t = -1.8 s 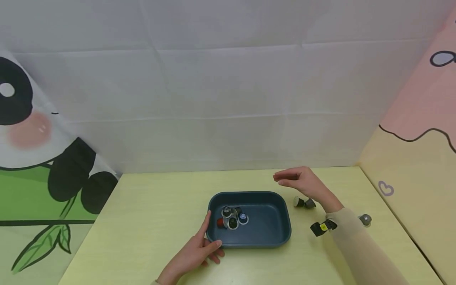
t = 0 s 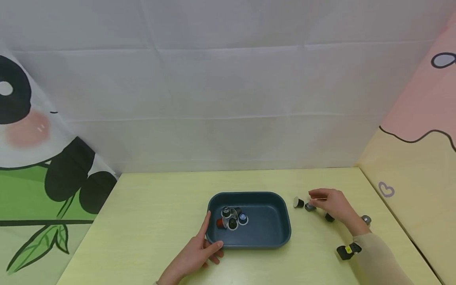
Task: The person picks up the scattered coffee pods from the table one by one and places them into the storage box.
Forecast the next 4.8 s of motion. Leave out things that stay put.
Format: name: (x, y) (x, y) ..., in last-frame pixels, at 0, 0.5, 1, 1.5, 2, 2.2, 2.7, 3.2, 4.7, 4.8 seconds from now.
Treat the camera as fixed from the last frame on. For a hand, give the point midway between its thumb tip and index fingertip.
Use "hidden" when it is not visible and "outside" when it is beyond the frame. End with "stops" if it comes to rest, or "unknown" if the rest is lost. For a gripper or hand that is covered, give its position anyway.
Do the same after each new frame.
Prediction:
gray coffee pod: (310, 207) (310, 207) (308, 205) (309, 204) (309, 199) (309, 197) (307, 193) (302, 187) (259, 174) (258, 174)
right hand: (302, 197) (303, 203) (298, 205) (299, 203) (300, 198) (300, 197) (299, 193) (293, 188) (252, 175) (251, 175)

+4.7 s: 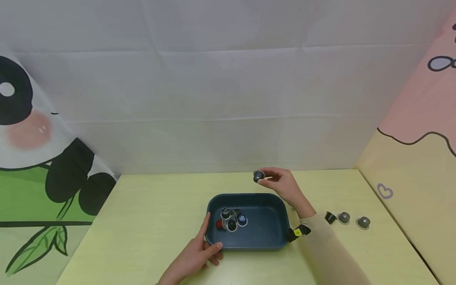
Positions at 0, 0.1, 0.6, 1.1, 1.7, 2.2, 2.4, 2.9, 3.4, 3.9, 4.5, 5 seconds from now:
gray coffee pod: (259, 176) (257, 176) (253, 176) (245, 189) (241, 209) (241, 211) (242, 211) stops
right hand: (252, 177) (250, 177) (248, 177) (240, 190) (235, 209) (235, 211) (236, 213) (235, 210) (233, 204) (238, 196) (260, 191) (283, 195)

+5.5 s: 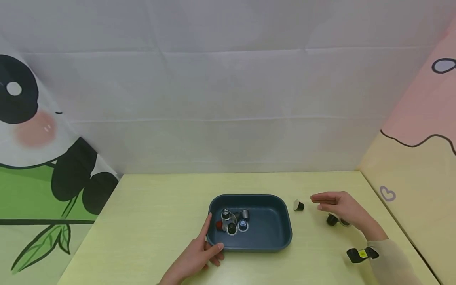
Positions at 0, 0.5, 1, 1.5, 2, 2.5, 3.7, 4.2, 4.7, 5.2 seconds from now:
gray coffee pod: (366, 225) (366, 225) (366, 225) (366, 226) (366, 226) (367, 225) (364, 216) (354, 214) (341, 212) (326, 210)
right hand: (307, 201) (332, 206) (358, 214) (357, 224) (357, 224) (358, 223) (355, 215) (346, 212) (333, 210) (318, 209)

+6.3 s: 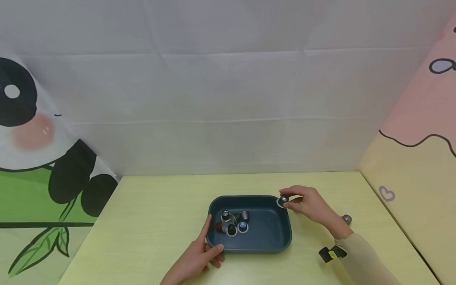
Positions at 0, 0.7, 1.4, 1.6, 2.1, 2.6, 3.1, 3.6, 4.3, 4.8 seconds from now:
gray coffee pod: (283, 201) (263, 194) (248, 187) (247, 189) (242, 200) (238, 210) (237, 213) (242, 215) stops
right hand: (276, 199) (256, 193) (242, 187) (241, 188) (236, 198) (231, 208) (230, 210) (229, 209) (229, 203) (239, 194)

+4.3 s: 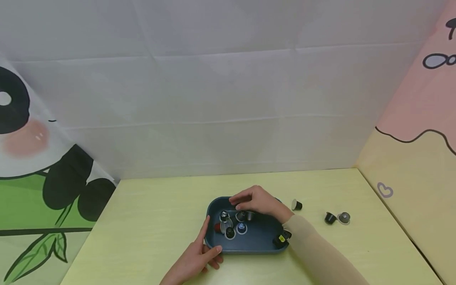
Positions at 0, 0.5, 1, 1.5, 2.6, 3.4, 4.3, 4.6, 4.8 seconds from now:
right hand: (227, 204) (236, 195) (252, 191) (271, 191) (323, 202) (334, 214) (335, 218) (337, 215) (338, 212)

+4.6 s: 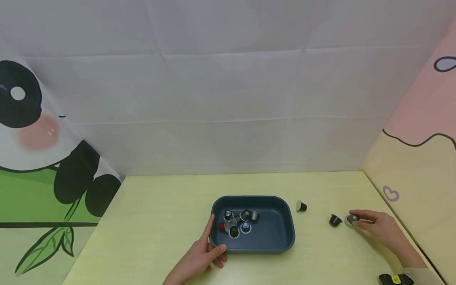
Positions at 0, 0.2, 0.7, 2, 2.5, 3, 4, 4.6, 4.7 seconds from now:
gray coffee pod: (352, 220) (352, 217) (351, 212) (325, 218) (316, 210) (301, 203) (271, 197) (255, 193) (254, 192)
right hand: (343, 217) (343, 214) (343, 209) (318, 216) (307, 207) (293, 200) (263, 196) (247, 191) (246, 190)

